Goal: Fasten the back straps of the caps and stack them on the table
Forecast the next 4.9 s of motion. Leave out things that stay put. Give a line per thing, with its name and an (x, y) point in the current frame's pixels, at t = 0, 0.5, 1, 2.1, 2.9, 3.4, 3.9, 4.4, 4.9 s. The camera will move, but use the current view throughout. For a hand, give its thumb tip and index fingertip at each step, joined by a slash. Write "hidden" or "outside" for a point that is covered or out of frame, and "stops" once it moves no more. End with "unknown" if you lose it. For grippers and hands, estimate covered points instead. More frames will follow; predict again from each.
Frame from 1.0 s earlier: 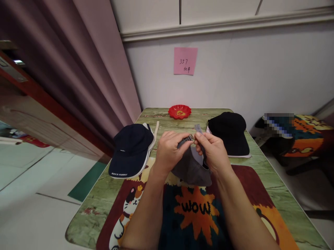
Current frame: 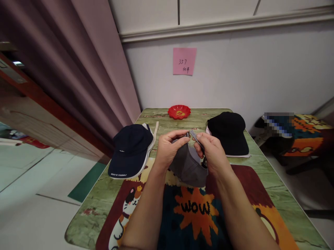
left hand: (190, 138)/(189, 132) (190, 139)/(189, 133) (191, 143)/(190, 137) (186, 139)/(180, 141) (192, 152)/(187, 144) (190, 143)/(186, 143) (196, 148)/(190, 140) (196, 149)/(192, 141) (196, 146)/(192, 139)
right hand: (195, 135)/(195, 142) (193, 136)/(194, 143) (192, 138)/(193, 145) (185, 145)/(187, 143) (190, 143)/(189, 140) (194, 145)/(193, 140) (193, 143)/(196, 138) (203, 133)/(201, 135) (197, 136)/(199, 141)

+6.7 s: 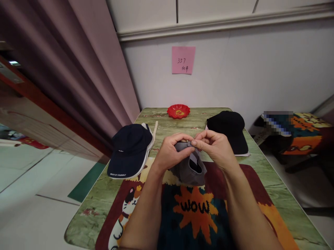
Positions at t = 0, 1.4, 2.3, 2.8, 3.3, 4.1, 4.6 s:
gray cap with white lettering: (190, 165) (189, 161) (187, 159) stops
left hand: (194, 148)/(194, 143) (182, 139)/(178, 142) (184, 142)/(182, 144) (185, 146)/(179, 140) (185, 143)/(179, 143) (182, 142)/(179, 146) (181, 144)/(177, 148)
right hand: (191, 143)/(196, 143) (187, 145)/(187, 138) (190, 143)/(192, 148) (192, 141)/(193, 146) (185, 146)/(184, 141) (185, 150)/(184, 143) (189, 147)/(192, 151)

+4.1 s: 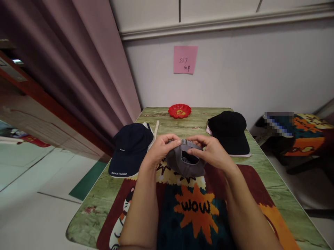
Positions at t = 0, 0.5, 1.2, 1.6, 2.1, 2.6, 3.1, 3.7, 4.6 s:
gray cap with white lettering: (186, 159) (186, 159) (190, 155) (189, 147) (184, 141) (196, 143) (179, 130) (228, 114) (234, 125)
left hand: (183, 142)/(180, 146) (183, 144)/(178, 147) (179, 155)/(176, 154) (164, 128)/(164, 125) (157, 124)/(164, 121) (185, 141)/(185, 134) (169, 125)/(169, 124) (182, 131)/(183, 132) (179, 130)/(179, 131)
right hand: (187, 150)/(186, 143) (190, 146)/(193, 151) (195, 138)/(196, 142) (215, 128)/(197, 134) (210, 145)/(202, 126) (215, 126)/(216, 125) (194, 133)/(195, 134) (240, 130)/(245, 128) (244, 135)/(249, 135)

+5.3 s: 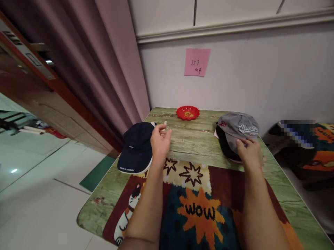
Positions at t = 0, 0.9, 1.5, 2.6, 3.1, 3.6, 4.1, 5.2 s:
navy blue cap: (137, 146) (142, 142) (203, 146) (203, 138) (202, 148) (202, 150) stops
left hand: (170, 130)/(166, 127) (135, 132)/(135, 134) (188, 133)/(186, 138) (194, 153)/(193, 147) (194, 142)/(195, 132) (190, 150)/(191, 148) (195, 144)/(193, 127) (197, 139)/(197, 136)
right hand: (238, 141)/(238, 141) (227, 133)/(228, 131) (223, 131)/(222, 129) (217, 134)/(212, 136) (212, 137)/(212, 138) (234, 126)/(223, 131) unknown

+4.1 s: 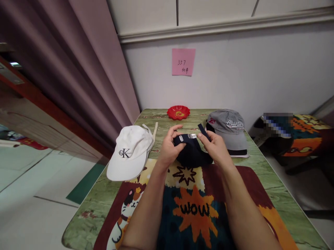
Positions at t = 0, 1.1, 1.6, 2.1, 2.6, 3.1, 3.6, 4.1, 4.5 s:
navy blue cap: (192, 151) (192, 152) (186, 151) (187, 154) (188, 154) (186, 152) stops
left hand: (185, 145)/(182, 127) (187, 139)/(187, 136) (183, 139)/(178, 133) (190, 144)/(187, 137) (189, 143)/(190, 139) (183, 140)/(181, 135) (185, 142)/(183, 136) stops

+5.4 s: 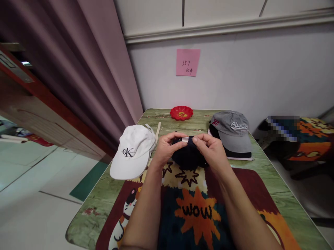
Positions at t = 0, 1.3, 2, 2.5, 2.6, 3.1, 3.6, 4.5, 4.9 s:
right hand: (192, 139)/(193, 144) (190, 140)/(193, 147) (191, 142)/(194, 140) (193, 143)/(194, 147) (193, 143)/(194, 148) (192, 143)/(192, 146) (191, 143)/(190, 146) (188, 144)/(189, 144) (187, 145)/(187, 146)

